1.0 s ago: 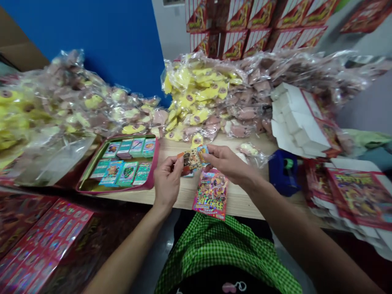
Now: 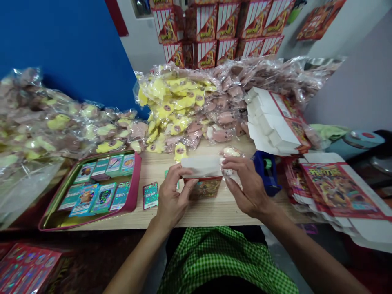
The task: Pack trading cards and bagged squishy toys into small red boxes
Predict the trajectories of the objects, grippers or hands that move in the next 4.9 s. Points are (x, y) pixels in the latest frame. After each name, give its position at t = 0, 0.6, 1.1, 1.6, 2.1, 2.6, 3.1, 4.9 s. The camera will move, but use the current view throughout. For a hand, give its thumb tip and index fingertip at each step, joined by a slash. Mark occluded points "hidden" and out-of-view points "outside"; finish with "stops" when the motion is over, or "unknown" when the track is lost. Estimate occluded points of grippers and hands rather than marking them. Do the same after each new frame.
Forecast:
small red printed box: (203, 181) (202, 181) (206, 178) (206, 181) (217, 185) (219, 184) (221, 186) (37, 188)
small red printed box: (336, 188) (336, 188) (336, 188) (336, 188) (336, 188) (336, 188) (336, 188) (203, 182)
left hand: (194, 178)/(192, 174) (194, 184)/(193, 175) (194, 185)/(198, 179) (203, 190)/(214, 184) (217, 192)/(226, 187) (220, 195)/(227, 190) (222, 194)/(226, 188) (206, 230)/(203, 182)
right hand: (224, 180)/(215, 170) (225, 182)/(216, 173) (222, 181)/(217, 182) (249, 182)/(240, 178) (272, 178)/(269, 181) (277, 197)/(276, 204) (230, 188)/(226, 164) unknown

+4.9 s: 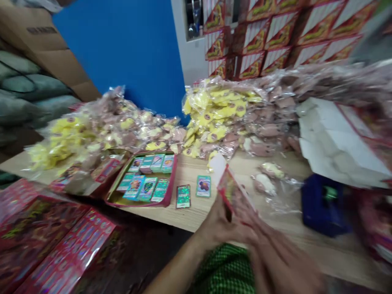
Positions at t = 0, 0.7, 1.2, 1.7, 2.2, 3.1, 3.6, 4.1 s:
small red printed box: (236, 196) (243, 213) (245, 241) (243, 264) (242, 276) (246, 290) (242, 205) (249, 205)
left hand: (258, 251)/(246, 198) (255, 213)/(250, 201) (239, 212)/(231, 198) (234, 220)/(230, 214) (233, 225)/(232, 220) (233, 246)/(235, 243) (251, 217)/(275, 213) (258, 220)/(275, 215)

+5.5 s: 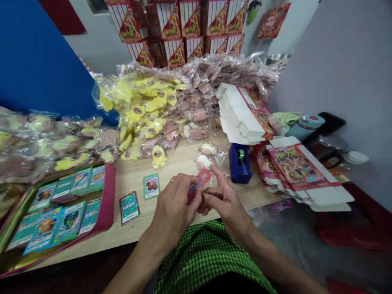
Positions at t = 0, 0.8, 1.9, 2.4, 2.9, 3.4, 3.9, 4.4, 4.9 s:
small red printed box: (200, 185) (184, 206) (200, 193) (192, 202) (184, 211) (207, 194) (198, 180) (184, 182) (184, 184)
colorful trading cards: hidden hidden hidden hidden hidden (217, 146) (204, 165) hidden hidden
left hand: (194, 186)/(194, 184) (190, 223)/(188, 203) (218, 217)/(197, 181) (135, 220)/(131, 209) (115, 207)/(124, 201) (211, 183)/(207, 167) (195, 175)/(189, 180) (169, 186)/(171, 182) (169, 185)/(170, 179)
right hand: (203, 196)/(207, 168) (210, 172)/(198, 165) unknown

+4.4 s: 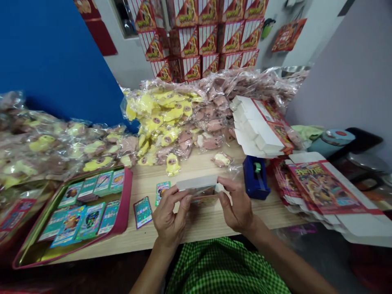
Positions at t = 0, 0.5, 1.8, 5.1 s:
small red printed box: (200, 193) (200, 194) (224, 193) outside
small red printed box: (322, 187) (322, 187) (322, 187) (205, 245)
left hand: (185, 196)/(187, 192) (186, 195)/(187, 189) (204, 202)/(217, 193) (200, 284)/(191, 206)
right hand: (222, 196)/(220, 181) (220, 192)/(213, 180) (267, 186)/(263, 184) (223, 216)/(213, 219)

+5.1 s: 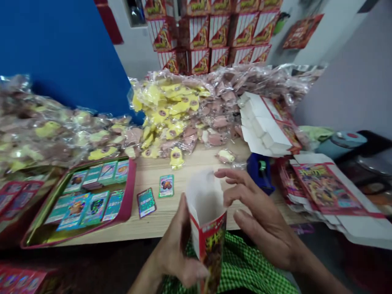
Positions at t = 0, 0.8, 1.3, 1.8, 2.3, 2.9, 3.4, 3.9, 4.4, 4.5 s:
small red printed box: (207, 237) (216, 254) (213, 266) (210, 261) (211, 264) (208, 264) (199, 224) (214, 203) (219, 204) (218, 205)
left hand: (208, 271)/(197, 198) (191, 218)/(196, 217) (199, 259)/(198, 244) unknown
right hand: (233, 208)/(222, 210) (231, 212)/(226, 220) (240, 247)/(235, 252) (233, 255)/(223, 254) (229, 239)/(225, 244) (218, 234)/(221, 242) (261, 202)/(249, 195) (266, 185)/(268, 193) (250, 219)/(242, 195) (240, 221)/(233, 193)

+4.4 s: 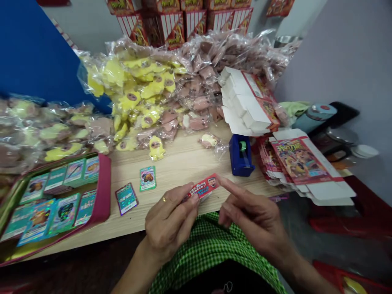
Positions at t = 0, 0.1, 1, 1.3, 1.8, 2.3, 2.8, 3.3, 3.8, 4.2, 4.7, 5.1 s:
small red printed box: (202, 189) (202, 190) (205, 189) (208, 190) (205, 185) (182, 191) (188, 194) (189, 198) (188, 188) (186, 199) stops
bagged pink and pale yellow squishy toy: (209, 140) (209, 140) (209, 140) (209, 140) (209, 140) (209, 140) (205, 141) (203, 193) hidden hidden hidden hidden
left hand: (193, 203)/(198, 200) (194, 203)/(199, 201) (196, 203)/(199, 203) (196, 205)/(202, 197) (206, 193)/(206, 191) (155, 186)/(149, 186) (192, 214)/(191, 173) (194, 215)/(184, 173) (206, 200)/(175, 164) (144, 199)/(140, 185) (130, 209)/(139, 196) (133, 209)/(141, 205)
right hand: (227, 202)/(218, 180) (216, 207)/(207, 180) (208, 202)/(205, 171) (205, 198)/(208, 168) (205, 195)/(210, 166) (221, 162)/(213, 155) (203, 143)/(204, 139) (203, 195)/(197, 187) (216, 196)/(197, 191) (154, 188)/(150, 180) unknown

